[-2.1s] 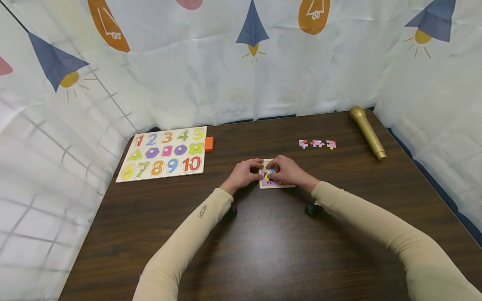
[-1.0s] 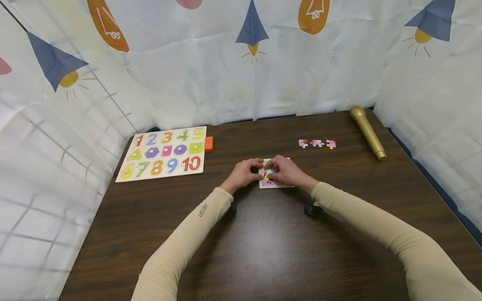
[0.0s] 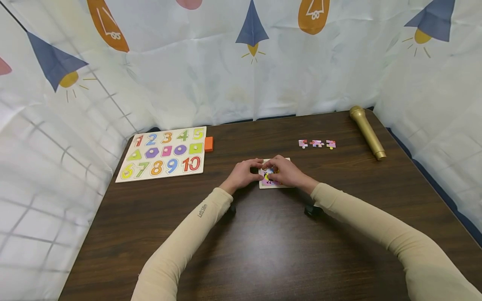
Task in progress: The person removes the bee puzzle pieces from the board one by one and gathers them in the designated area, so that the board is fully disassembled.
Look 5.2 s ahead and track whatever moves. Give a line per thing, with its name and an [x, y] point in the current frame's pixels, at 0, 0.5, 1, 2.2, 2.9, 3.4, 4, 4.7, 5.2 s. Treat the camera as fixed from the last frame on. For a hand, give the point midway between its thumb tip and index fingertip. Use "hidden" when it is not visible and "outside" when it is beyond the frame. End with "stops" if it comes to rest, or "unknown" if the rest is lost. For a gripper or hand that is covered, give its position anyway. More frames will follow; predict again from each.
pink puzzle piece with bee tail: [266, 172] [266, 173] [265, 173] [265, 172] [266, 172] [267, 172] [269, 172] [286, 156] [298, 154]
right hand: [259, 174] [259, 173] [259, 174] [259, 174] [259, 175] [260, 174] [261, 172] [280, 158] [293, 155]

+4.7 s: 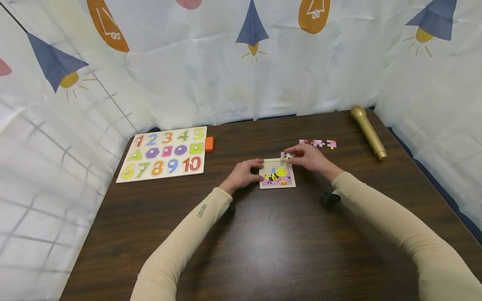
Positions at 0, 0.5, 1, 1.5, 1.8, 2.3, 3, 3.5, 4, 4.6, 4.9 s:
pink puzzle piece with bee tail: [287, 156] [299, 154] [304, 153] stops
right hand: [280, 158] [293, 155] [299, 153] [298, 153] [299, 153] [299, 153] [300, 153] [290, 154] [267, 171] [266, 174] [266, 175]

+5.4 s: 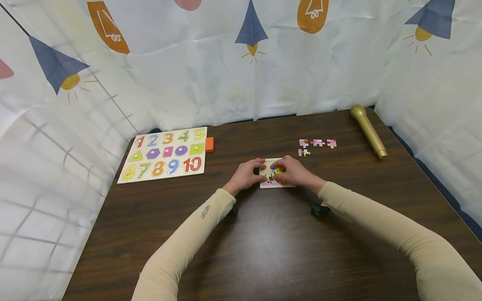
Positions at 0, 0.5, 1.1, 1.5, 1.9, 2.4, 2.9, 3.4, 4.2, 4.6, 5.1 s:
puzzle piece with blue wing and bee stripes: [275, 172] [275, 172] [275, 172] [275, 173] [275, 172] [276, 171] [297, 157] [322, 153] stops
right hand: [266, 174] [266, 175] [267, 174] [266, 174] [266, 175] [267, 173] [288, 159] [315, 153] stops

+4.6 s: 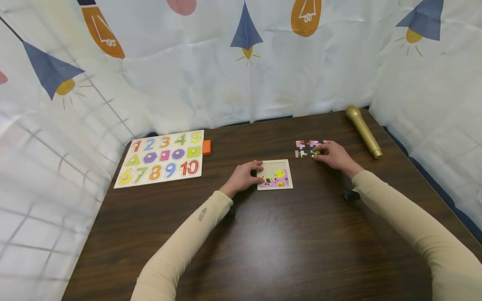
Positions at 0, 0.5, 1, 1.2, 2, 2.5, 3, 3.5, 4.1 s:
right hand: [309, 155] [309, 155] [308, 154] [309, 153] [276, 168] [272, 173] stops

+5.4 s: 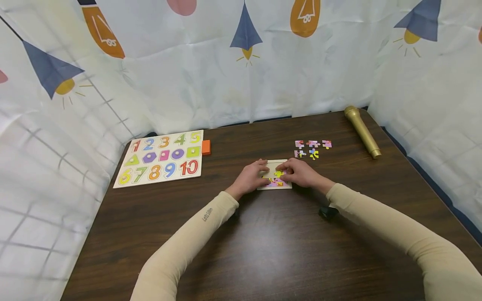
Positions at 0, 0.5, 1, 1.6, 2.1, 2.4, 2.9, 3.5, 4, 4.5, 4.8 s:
puzzle piece with yellow bee face: [280, 174] [281, 174] [281, 173] [290, 165] [327, 153] stops
right hand: [272, 175] [273, 175] [274, 174] [285, 165] [320, 154] [323, 155] [323, 155] [322, 154] [306, 153] [269, 173] [259, 178]

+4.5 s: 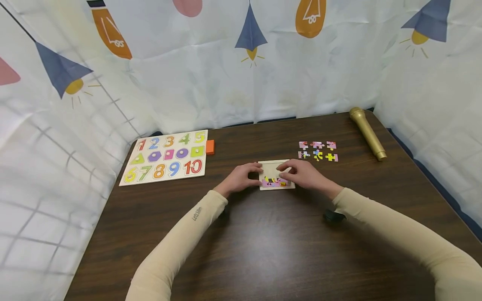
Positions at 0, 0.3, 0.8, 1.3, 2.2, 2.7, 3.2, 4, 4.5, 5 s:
pink corner puzzle piece with bee leg: [267, 183] [266, 182] [266, 181] [266, 182] [265, 181] [266, 181] [265, 181] [266, 179] [270, 175] [298, 167]
right hand: [273, 173] [262, 178] [260, 179] [258, 183] [257, 183] [256, 183] [256, 183] [257, 181] [262, 176] [290, 167]

